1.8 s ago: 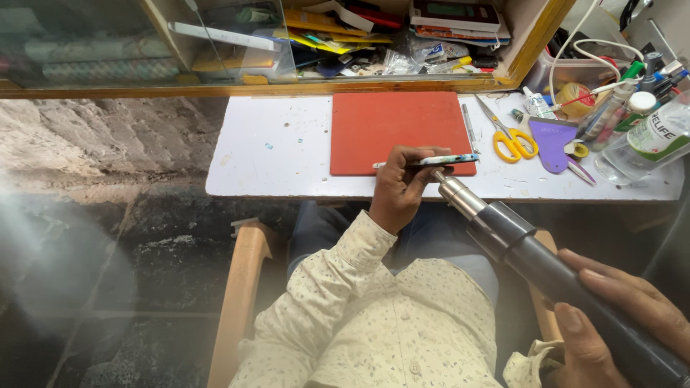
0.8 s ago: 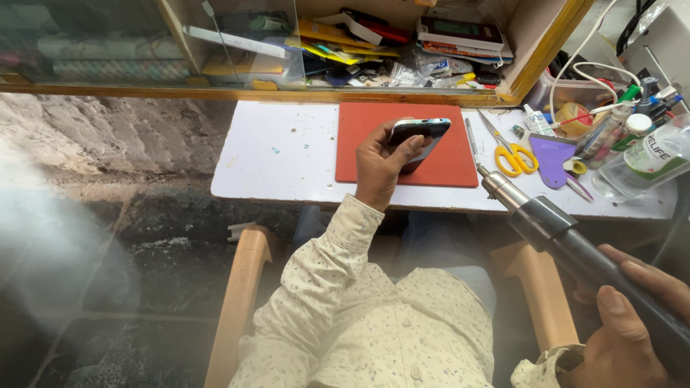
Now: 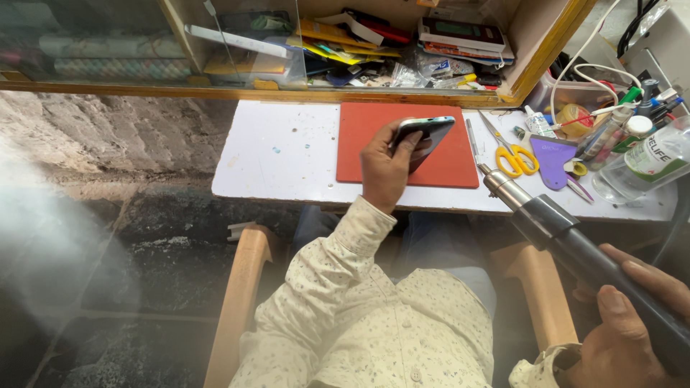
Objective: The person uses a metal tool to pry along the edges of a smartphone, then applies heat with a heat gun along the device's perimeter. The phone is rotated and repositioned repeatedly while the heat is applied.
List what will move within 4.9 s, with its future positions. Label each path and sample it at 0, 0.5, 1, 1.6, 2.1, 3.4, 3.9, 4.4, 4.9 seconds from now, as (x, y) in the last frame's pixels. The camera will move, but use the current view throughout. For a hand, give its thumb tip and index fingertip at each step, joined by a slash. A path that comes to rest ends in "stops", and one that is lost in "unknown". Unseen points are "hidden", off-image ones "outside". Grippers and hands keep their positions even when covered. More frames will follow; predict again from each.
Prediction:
smartphone with patterned skin: (427, 133) (382, 160) (383, 159) (383, 158) (433, 165) (434, 181) stops
black heat gun: (580, 255) (541, 243) (530, 236) (568, 243) (590, 252) (526, 280) (531, 278) (535, 275) (559, 273)
left hand: (419, 134)/(418, 120) (429, 167)/(430, 153) (435, 164)/(434, 146) (435, 176)/(430, 156) (423, 171)/(417, 163) (424, 191)/(415, 177) (424, 190)/(412, 155) (407, 189)/(408, 151) (422, 176)/(431, 171)
right hand: (607, 296)/(628, 283) (546, 248)/(566, 236) (534, 239)/(552, 225) (575, 249)/(594, 240) (615, 294)/(630, 275) (550, 311)/(571, 287) (547, 301)/(565, 278) (551, 297)/(570, 273) (578, 300)/(602, 276)

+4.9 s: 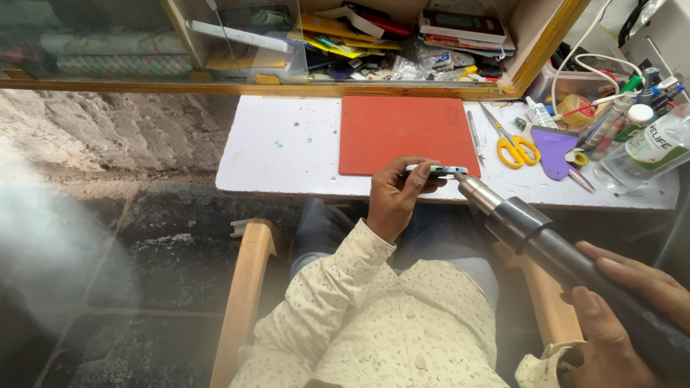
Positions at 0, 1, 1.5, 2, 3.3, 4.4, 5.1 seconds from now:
smartphone with patterned skin: (438, 169) (437, 167) (436, 167) (436, 166) (429, 164) (434, 152) (423, 134)
black heat gun: (561, 261) (528, 263) (550, 256) (561, 254) (570, 250) (567, 246) (543, 221)
left hand: (424, 168)/(433, 164) (430, 181)/(434, 162) (422, 185)/(430, 160) (423, 170)/(430, 161) (435, 177)/(425, 162) (431, 156)/(431, 143) (421, 138)/(427, 126)
right hand: (580, 287)/(604, 262) (546, 290)/(561, 263) (563, 281)/(585, 256) (572, 275)/(593, 260) (589, 275)/(605, 261) (592, 273)/(606, 258) (555, 235)/(577, 222)

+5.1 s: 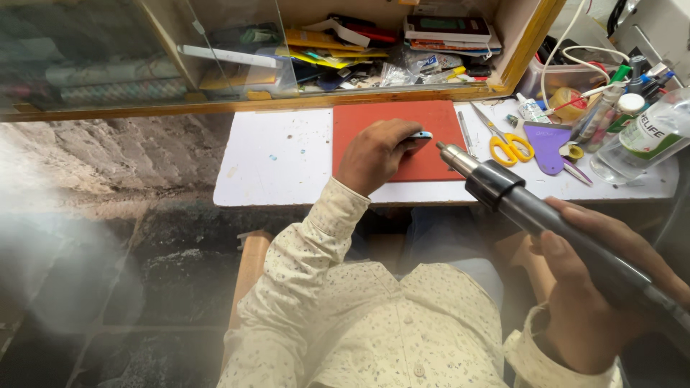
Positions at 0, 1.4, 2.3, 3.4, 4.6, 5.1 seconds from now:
smartphone with patterned skin: (415, 138) (413, 128) (426, 145) (427, 144) (414, 137) (427, 130)
black heat gun: (537, 218) (582, 216) (479, 214) (465, 193) (535, 212) (561, 206)
left hand: (414, 142)/(419, 129) (421, 132)/(415, 117) (396, 156)/(388, 140) (398, 155)/(375, 120) (422, 144)/(418, 107) (421, 128)/(426, 109)
right hand: (550, 231)/(571, 217) (599, 235)/(616, 220) (484, 220)/(497, 203) (462, 194)/(474, 181) (543, 221)/(560, 207) (575, 220)/(596, 207)

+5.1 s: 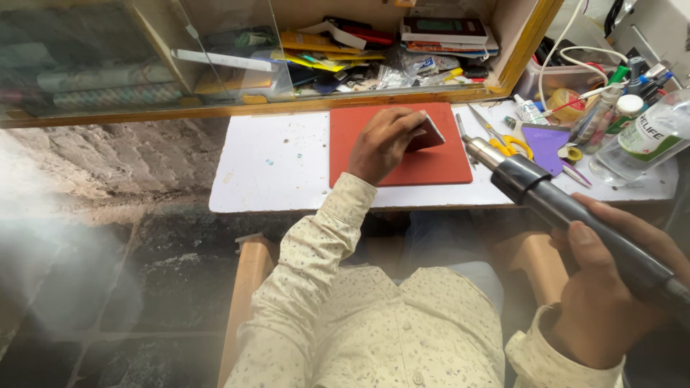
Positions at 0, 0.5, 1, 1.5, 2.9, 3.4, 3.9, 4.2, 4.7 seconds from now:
smartphone with patterned skin: (425, 133) (410, 130) (407, 137) (416, 150) (417, 141) (415, 140) (415, 142) stops
black heat gun: (561, 210) (570, 215) (558, 216) (472, 217) (501, 195) (505, 197) (478, 196) (448, 194) (453, 194)
left hand: (419, 131)/(423, 112) (400, 130)/(390, 102) (390, 139)/(391, 123) (387, 161)/(382, 153) (377, 134)/(382, 145) (383, 132)/(379, 144) (404, 153)/(381, 142) (397, 158)/(380, 142) (390, 159)/(377, 141)
right hand: (575, 225)/(596, 211) (584, 235)/(606, 225) (572, 230)/(589, 216) (474, 223)/(487, 208) (505, 202)/(517, 189) (512, 204)/(523, 193) (481, 204)/(494, 189) (452, 202)/(463, 184) (457, 201)/(469, 185)

